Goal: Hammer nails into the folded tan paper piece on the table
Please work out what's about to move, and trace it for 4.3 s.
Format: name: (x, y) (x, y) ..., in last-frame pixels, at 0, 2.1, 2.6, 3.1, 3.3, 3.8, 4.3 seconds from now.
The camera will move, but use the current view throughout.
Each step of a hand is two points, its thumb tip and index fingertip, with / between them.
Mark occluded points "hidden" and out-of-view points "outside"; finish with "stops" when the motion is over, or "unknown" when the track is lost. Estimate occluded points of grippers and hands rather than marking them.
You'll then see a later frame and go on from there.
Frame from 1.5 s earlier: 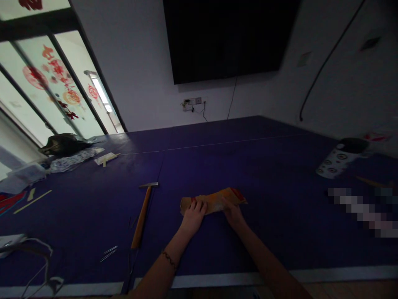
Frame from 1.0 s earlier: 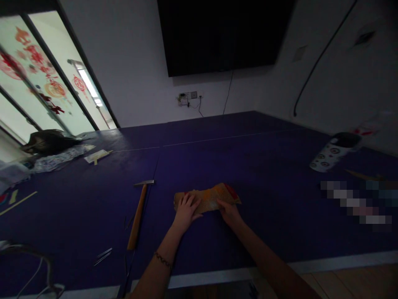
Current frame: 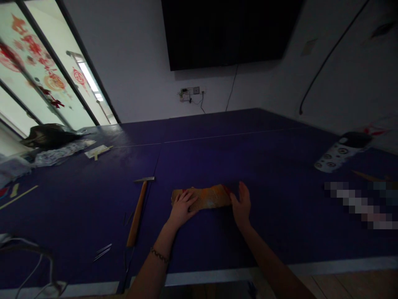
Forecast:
wooden-handled hammer: (139, 208) (137, 206) (175, 213) (233, 223) (256, 225) (269, 215) (267, 209)
right hand: (229, 194)/(235, 183) (214, 201)/(210, 202) (215, 200)/(211, 201) (223, 227)/(222, 222) (247, 219)/(244, 213) (260, 207)/(258, 205) (261, 205)/(258, 204)

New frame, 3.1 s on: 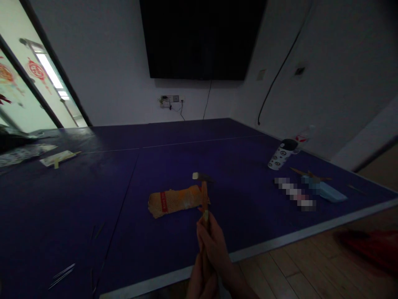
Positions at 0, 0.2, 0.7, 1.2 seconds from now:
wooden-handled hammer: (206, 218) (226, 218) (237, 209) (235, 204)
right hand: (197, 222)/(197, 218) (218, 214)/(216, 209) (230, 202)/(229, 202) (231, 201)/(229, 201)

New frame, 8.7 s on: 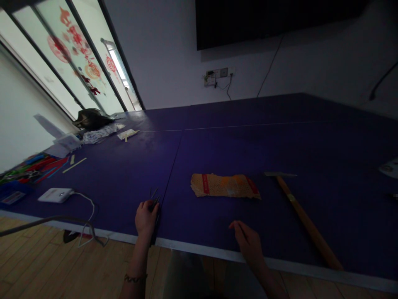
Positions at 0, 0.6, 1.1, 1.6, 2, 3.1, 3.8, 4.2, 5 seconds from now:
pair of dark nails: (153, 194) (151, 192) (151, 202) hidden hidden hidden hidden hidden hidden
left hand: (157, 203)/(153, 203) (151, 193)/(151, 192) (149, 201)/(149, 200) (169, 200)/(167, 201) (157, 207)/(156, 210) (186, 204)/(185, 207) (233, 206)/(228, 181) (230, 203)/(227, 184) (230, 203)/(228, 184)
right hand: (234, 223)/(229, 231) (234, 223)/(229, 231) (234, 223)/(229, 231) (234, 223)/(229, 231) (233, 223)/(229, 232) (236, 217)/(229, 216) (239, 175)/(236, 178) (239, 176)/(235, 179) (233, 177)/(232, 179)

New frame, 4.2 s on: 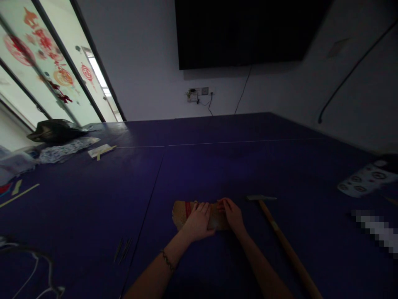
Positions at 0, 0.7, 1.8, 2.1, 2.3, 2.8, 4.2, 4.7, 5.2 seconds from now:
single steel nail: hidden hidden (217, 205) (217, 203) (218, 207) (218, 208) (220, 210) stops
left hand: (215, 233)/(212, 209) (215, 233)/(213, 209) (221, 221)/(213, 208) (216, 213)/(219, 204) (216, 216)/(222, 210) (217, 217)/(219, 216) (220, 209)/(220, 212) (221, 214)/(223, 217) (222, 214)/(224, 218)
right hand: (223, 201)/(219, 203) (217, 201)/(216, 202) (217, 204)/(214, 198) (218, 204)/(216, 200) (218, 205)/(216, 202) (217, 206)/(215, 204) (219, 220)/(216, 209) (221, 218)/(217, 207) (223, 215)/(219, 202)

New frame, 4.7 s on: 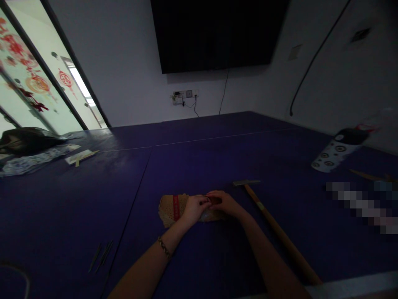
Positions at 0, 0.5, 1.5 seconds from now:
wooden-handled hammer: (272, 223) (272, 223) (270, 213)
right hand: (211, 209)/(206, 198) (212, 205)/(208, 193) (268, 218)/(269, 223)

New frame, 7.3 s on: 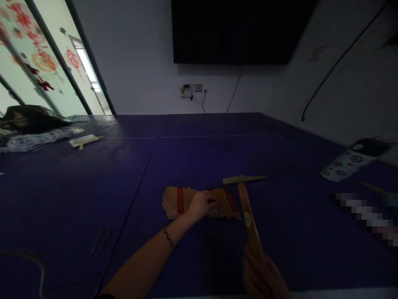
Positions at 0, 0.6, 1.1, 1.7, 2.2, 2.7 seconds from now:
left hand: (216, 204)/(218, 203) (215, 205)/(217, 203) (215, 208)/(215, 188) (160, 217)/(162, 218) (105, 256)/(107, 257) (106, 247)/(107, 247)

